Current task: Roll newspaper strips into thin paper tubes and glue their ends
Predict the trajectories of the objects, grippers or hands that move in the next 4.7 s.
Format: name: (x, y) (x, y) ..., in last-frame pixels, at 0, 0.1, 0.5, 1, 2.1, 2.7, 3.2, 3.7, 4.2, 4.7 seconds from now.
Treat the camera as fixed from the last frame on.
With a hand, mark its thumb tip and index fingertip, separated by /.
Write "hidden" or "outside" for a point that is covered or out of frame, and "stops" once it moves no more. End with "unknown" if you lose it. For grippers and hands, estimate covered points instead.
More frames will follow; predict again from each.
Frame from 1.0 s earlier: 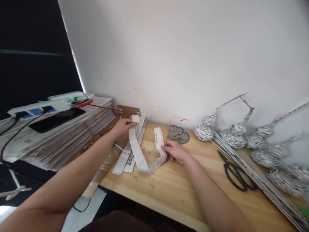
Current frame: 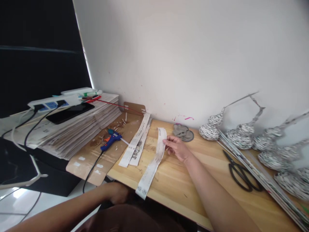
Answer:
long newspaper strip: (154, 165) (155, 165) (157, 163) (158, 160) (154, 162) (149, 158) (142, 174) (141, 183) hidden hidden
right hand: (163, 141)/(164, 144) (162, 141)/(164, 144) (163, 141)/(165, 144) (163, 140)/(166, 144) (158, 145)/(162, 148) (161, 140)/(160, 147) (142, 149)/(142, 146) (136, 154)/(146, 145) (121, 169)/(135, 153) (110, 175)/(120, 165)

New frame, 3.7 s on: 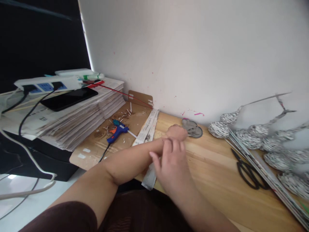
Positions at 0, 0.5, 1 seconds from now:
right hand: (152, 151)/(161, 142) (139, 169)/(151, 151) (130, 176)/(138, 164)

